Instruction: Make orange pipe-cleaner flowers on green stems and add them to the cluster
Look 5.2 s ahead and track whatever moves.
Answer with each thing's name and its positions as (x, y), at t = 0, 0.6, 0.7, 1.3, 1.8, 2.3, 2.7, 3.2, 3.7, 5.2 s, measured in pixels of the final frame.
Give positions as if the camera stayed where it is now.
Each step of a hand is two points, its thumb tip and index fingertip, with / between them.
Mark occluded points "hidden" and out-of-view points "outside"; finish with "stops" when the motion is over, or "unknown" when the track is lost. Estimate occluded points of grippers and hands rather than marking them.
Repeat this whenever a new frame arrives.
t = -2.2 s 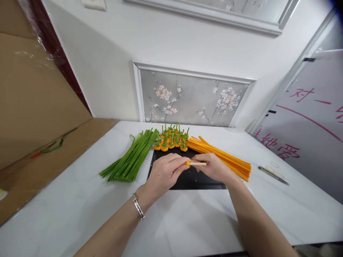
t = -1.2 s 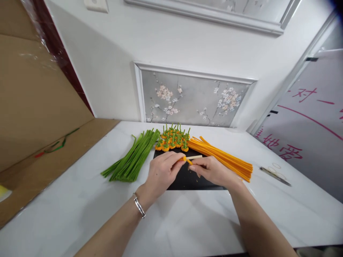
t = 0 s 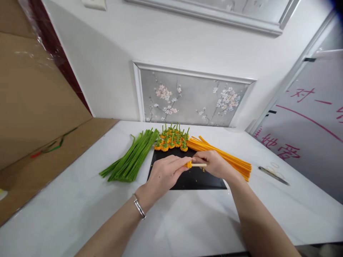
orange pipe cleaner: (189, 164) (185, 164) (185, 164) (189, 165) (184, 163) (185, 163) (188, 164) (185, 164) (181, 157) (187, 165)
wooden stick: (193, 165) (186, 160) (187, 160) (193, 167) (187, 159) (185, 163) (193, 164) (190, 163) (184, 154) (192, 165)
left hand: (187, 166)/(193, 160) (180, 161)/(185, 157) (182, 162)/(185, 158) (187, 167)/(190, 166) (179, 160)/(183, 157) (183, 163)/(185, 159) (185, 166)/(190, 161) (184, 165)/(189, 161) (181, 160)/(186, 158) (187, 168)/(189, 165)
right hand: (193, 160)/(195, 167) (192, 172)/(200, 182) (192, 170)/(198, 179) (194, 156)/(193, 162) (189, 177)/(201, 184) (193, 160)/(192, 163) (193, 160)/(194, 168) (193, 160)/(194, 165) (191, 168)/(188, 167) (193, 163)/(201, 173)

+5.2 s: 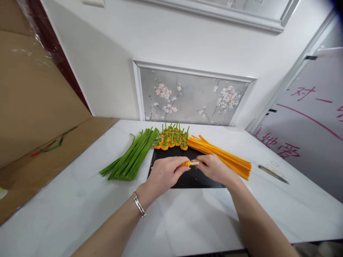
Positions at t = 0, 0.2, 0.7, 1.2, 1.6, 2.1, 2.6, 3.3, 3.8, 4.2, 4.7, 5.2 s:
orange pipe cleaner: (187, 163) (185, 160) (185, 161) (190, 164) (187, 161) (185, 161) (189, 163) (187, 161) (184, 163) (182, 164) (179, 156) (183, 161)
wooden stick: (192, 163) (188, 157) (186, 159) (193, 166) (191, 160) (185, 157) (188, 163) (191, 160) (179, 165) (177, 165) (176, 157) (178, 160)
left hand: (187, 166)/(189, 163) (183, 161)/(187, 156) (182, 161)/(185, 158) (188, 168)/(188, 168) (186, 163)/(188, 155) (181, 159)/(184, 156) (186, 165)/(186, 163) (185, 163)/(189, 159) (185, 164)/(187, 166) (184, 165)/(189, 166) (180, 158)/(184, 159) (180, 161)/(184, 159)
right hand: (194, 162)/(201, 172) (192, 171)/(200, 179) (193, 167)/(195, 175) (193, 155)/(194, 158) (194, 165)/(199, 175) (192, 170)/(199, 178) (194, 156)/(193, 159) (192, 165)/(197, 175) (189, 161)/(193, 169) (189, 162)/(194, 172) (190, 170)/(189, 174) (192, 160)/(191, 164)

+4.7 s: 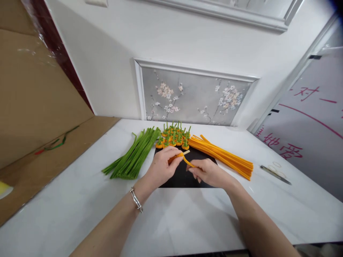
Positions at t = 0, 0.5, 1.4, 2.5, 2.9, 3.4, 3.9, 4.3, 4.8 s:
orange pipe cleaner: (181, 155) (185, 160) (188, 160) (193, 164) (190, 161) (185, 157) (189, 163) (190, 162) (186, 157)
wooden stick: (178, 156) (179, 159) (183, 161) (184, 164) (183, 162) (177, 158) (180, 164) (181, 163) (178, 160)
left hand: (182, 157)/(185, 159) (181, 160)/(186, 158) (186, 161)/(190, 157) (189, 164)/(193, 165) (187, 163)/(194, 157) (181, 157)/(187, 154) (190, 164)/(192, 162) (191, 164)/(194, 165) (184, 158)/(190, 155)
right hand: (191, 169)/(190, 174) (194, 159)/(192, 164) (193, 162)/(199, 172) (196, 152)/(200, 159) (194, 157)/(204, 168) (193, 168)/(198, 176) (196, 156)/(196, 160) (194, 156)/(201, 168) (191, 166)/(198, 174)

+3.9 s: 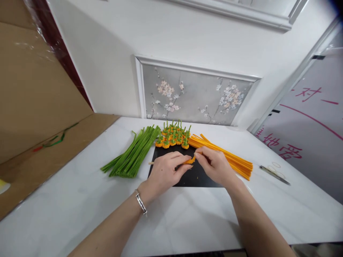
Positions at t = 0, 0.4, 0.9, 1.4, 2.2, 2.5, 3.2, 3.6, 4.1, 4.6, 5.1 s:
orange pipe cleaner: (189, 162) (189, 161) (185, 156) (188, 165) (190, 161) (181, 160) (187, 158) (184, 160) (184, 157) (183, 169) (185, 168)
wooden stick: (179, 163) (181, 162) (177, 159) (178, 162) (178, 162) (179, 164) (182, 162) (180, 163) (181, 160) (181, 171) (181, 173)
left hand: (189, 164)/(192, 161) (190, 163)/(194, 164) (184, 158)/(189, 154) (188, 163)/(189, 166) (186, 161)/(194, 158) (189, 159)/(190, 160) (193, 161)/(195, 162) (191, 161)/(194, 158) (191, 160)/(192, 160) (186, 152)/(193, 161) (190, 160)/(191, 170)
right hand: (196, 155)/(195, 159) (193, 155)/(200, 167) (190, 165)/(198, 173) (192, 160)/(198, 167) (192, 157)/(197, 162) (196, 153)/(192, 150) (192, 157)/(188, 157) (193, 156)/(190, 158) (195, 153)/(188, 153) (196, 153)/(194, 156) (196, 155)/(194, 158)

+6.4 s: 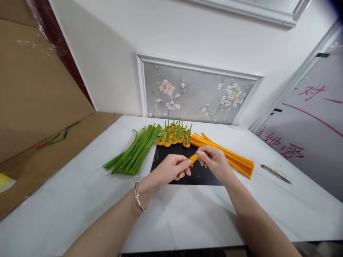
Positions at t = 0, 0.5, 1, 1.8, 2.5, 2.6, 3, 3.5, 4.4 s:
orange pipe cleaner: (191, 161) (183, 170) (182, 170) (183, 168) (185, 167) (186, 169) (186, 167) (186, 165) (188, 159)
wooden stick: (184, 167) (181, 172) (179, 173) (179, 172) (180, 172) (182, 173) (181, 171) (181, 170) (185, 161)
left hand: (194, 161)/(189, 171) (184, 148)/(193, 162) (182, 149)/(191, 166) (193, 161)/(190, 165) (191, 163)/(193, 163) (191, 166)/(191, 169) (191, 163)/(189, 168) (191, 163)/(190, 171) (189, 161)/(188, 164)
right hand: (197, 151)/(198, 157) (193, 159)/(191, 161) (193, 161)/(191, 163) (196, 158)/(193, 158) (198, 158)/(194, 157) (198, 158)/(195, 157) (200, 157)/(196, 157) (199, 156)/(195, 155) (198, 155)/(195, 154)

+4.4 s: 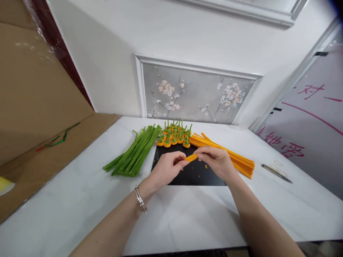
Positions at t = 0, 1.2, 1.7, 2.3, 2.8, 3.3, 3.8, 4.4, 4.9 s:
orange pipe cleaner: (188, 160) (185, 156) (183, 162) (185, 154) (187, 154) (185, 157) (176, 174) (174, 174) (169, 162)
wooden stick: (185, 161) (182, 157) (180, 164) (180, 156) (184, 155) (181, 158) (175, 175) (192, 161) (195, 153)
left hand: (189, 162)/(188, 164) (188, 160)/(187, 152) (184, 154)/(184, 162) (185, 157)/(186, 154) (185, 156)/(188, 155) (188, 160)/(187, 146) (192, 163)/(187, 172) (190, 164)/(186, 172) (180, 152)/(178, 159)
right hand: (199, 155)/(195, 154) (198, 153)/(197, 153) (197, 155)/(197, 155) (202, 153)/(200, 153) (201, 153)/(199, 153) (199, 154)/(196, 154) (191, 161)/(189, 162) (205, 151)/(204, 152) (209, 151)/(210, 154)

